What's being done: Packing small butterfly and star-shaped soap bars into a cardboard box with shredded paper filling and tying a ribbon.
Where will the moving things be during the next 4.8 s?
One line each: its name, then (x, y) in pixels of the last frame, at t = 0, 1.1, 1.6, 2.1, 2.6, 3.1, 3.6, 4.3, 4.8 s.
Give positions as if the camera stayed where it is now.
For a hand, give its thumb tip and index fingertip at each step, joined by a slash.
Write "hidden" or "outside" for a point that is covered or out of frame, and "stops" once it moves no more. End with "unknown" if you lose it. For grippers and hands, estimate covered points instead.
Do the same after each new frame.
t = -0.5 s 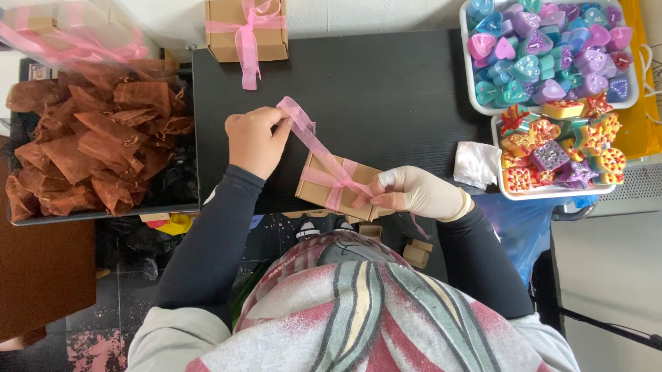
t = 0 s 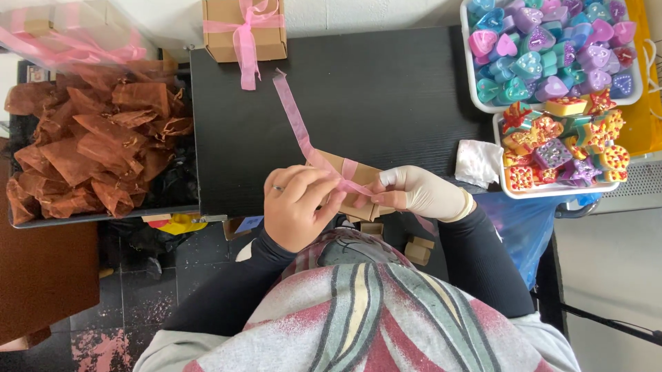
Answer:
small brown cardboard box: (343, 186) (351, 186) (352, 185) (335, 157) (353, 193) (356, 198) (358, 192) (371, 173) (367, 180)
sheer pink ribbon: (344, 182) (351, 182) (352, 182) (341, 165) (359, 191) (356, 197) (359, 188) (367, 171) (362, 176)
left hand: (341, 191)/(335, 179) (349, 187)/(347, 160) (348, 187)/(348, 161) (324, 154)/(349, 139) (364, 198)/(389, 180) (360, 215)/(322, 184) (341, 192)/(321, 202) (322, 174)/(309, 188) (330, 203)/(321, 202)
right hand: (376, 199)/(374, 203) (360, 210)/(375, 206) (353, 211)/(363, 193) (411, 258)/(416, 249) (461, 203)/(429, 174) (368, 193)/(381, 160) (366, 189)/(389, 180) (386, 166)/(407, 159) (387, 184)/(361, 175)

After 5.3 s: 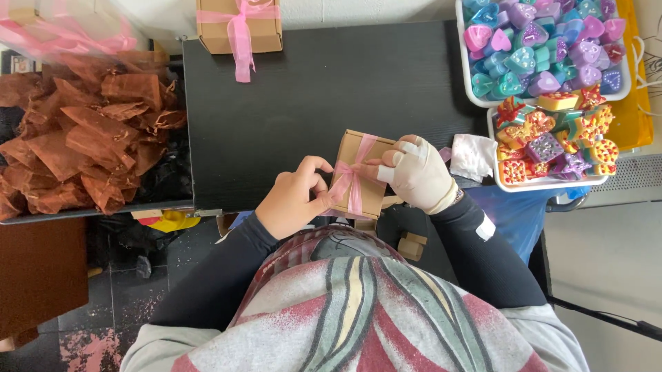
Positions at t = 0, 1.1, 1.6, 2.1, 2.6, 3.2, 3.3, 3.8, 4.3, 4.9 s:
small brown cardboard box: (360, 174) (358, 176) (360, 175) (361, 174) (364, 178) (364, 181) (363, 183) (364, 182) (371, 193) (371, 196)
sheer pink ribbon: (354, 170) (351, 172) (352, 171) (358, 170) (363, 177) (370, 178) (369, 182) (360, 179) (369, 189) (371, 193)
left hand: (340, 193)/(327, 176) (341, 211)/(335, 211) (337, 191)/(341, 191) (348, 179)/(366, 169) (359, 188)/(368, 183) (363, 184)/(363, 182) (362, 188)/(362, 181) (359, 178)/(362, 133) (369, 190)/(375, 186) (368, 191)/(375, 188)
right hand: (382, 177)/(360, 169) (381, 174)/(359, 172) (383, 174)/(362, 171) (383, 175)/(370, 171) (379, 159)/(366, 141) (402, 178)/(406, 185) (402, 166)/(399, 180) (356, 186)/(353, 184) (379, 198)/(385, 196) (377, 190)/(390, 184)

